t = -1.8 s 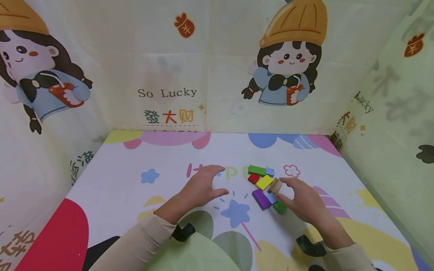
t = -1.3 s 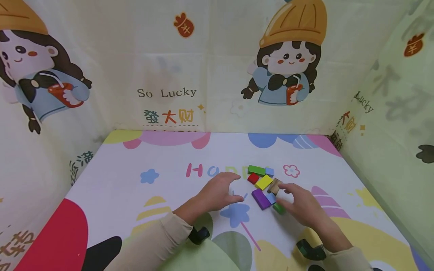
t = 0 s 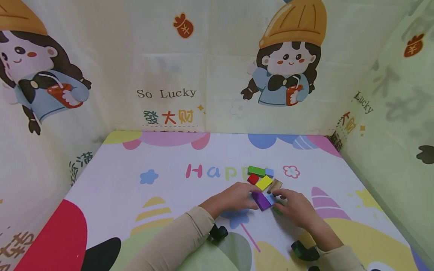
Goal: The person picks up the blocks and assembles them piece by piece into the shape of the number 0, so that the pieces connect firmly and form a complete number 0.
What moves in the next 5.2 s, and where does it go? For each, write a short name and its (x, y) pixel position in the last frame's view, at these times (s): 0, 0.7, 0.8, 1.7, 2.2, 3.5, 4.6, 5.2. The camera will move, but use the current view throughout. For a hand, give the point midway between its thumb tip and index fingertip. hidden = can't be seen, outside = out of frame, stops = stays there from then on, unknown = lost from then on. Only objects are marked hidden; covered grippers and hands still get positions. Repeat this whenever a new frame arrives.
purple rectangular block: (261, 200) (261, 200) (260, 201) (260, 205) (258, 207) (257, 217) (260, 222) (260, 221)
light blue cube block: (271, 199) (271, 199) (271, 199) (270, 199) (269, 200) (269, 205) (269, 209) (270, 211)
small green block: (279, 203) (279, 203) (279, 203) (279, 202) (279, 202) (280, 206) (281, 210) (282, 212)
left hand: (260, 203) (260, 202) (259, 203) (256, 205) (255, 208) (254, 221) (256, 225) (257, 226)
right hand: (274, 203) (271, 203) (271, 203) (272, 203) (271, 203) (273, 208) (274, 213) (275, 215)

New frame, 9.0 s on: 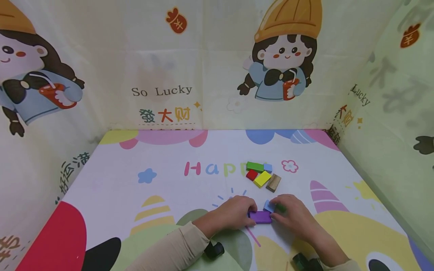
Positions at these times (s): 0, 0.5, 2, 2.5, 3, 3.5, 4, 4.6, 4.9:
left hand: (256, 222) (257, 222) (254, 191) (253, 179) (254, 178) (256, 177) (253, 176) (251, 180) (252, 180)

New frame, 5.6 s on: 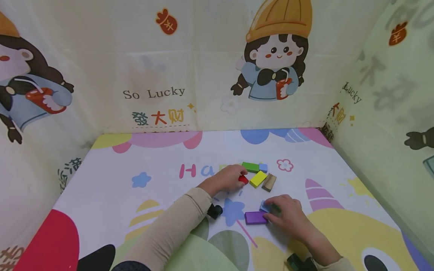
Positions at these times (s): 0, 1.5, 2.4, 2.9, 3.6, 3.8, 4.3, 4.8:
red cube block: (243, 180) (239, 187) (241, 193) (242, 196) (244, 200) (244, 201) (244, 203) (244, 205)
left hand: (246, 181) (243, 190) (244, 195) (245, 199) (247, 203) (247, 204) (247, 206) (247, 207)

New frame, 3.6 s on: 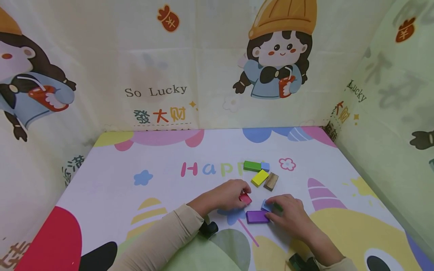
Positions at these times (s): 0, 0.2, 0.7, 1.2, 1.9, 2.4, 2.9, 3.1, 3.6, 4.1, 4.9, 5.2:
left hand: (249, 202) (249, 203) (249, 205) (249, 207) (249, 208) (249, 209) (249, 208) (250, 207) (252, 199) (254, 187) (261, 178) (261, 179)

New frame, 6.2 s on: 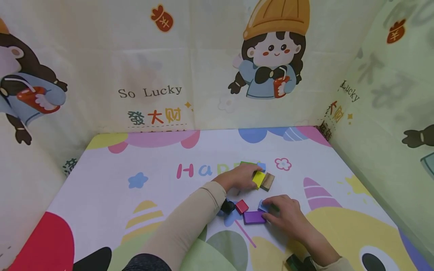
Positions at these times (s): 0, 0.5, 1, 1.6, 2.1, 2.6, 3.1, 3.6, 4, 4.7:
yellow rectangular block: (258, 179) (259, 180) (258, 181) (257, 180) (255, 180) (250, 180) (245, 181) (241, 181) (239, 183) (236, 186)
left hand: (261, 180) (261, 181) (260, 181) (258, 181) (255, 181) (250, 181) (245, 182) (241, 183) (238, 184) (236, 188)

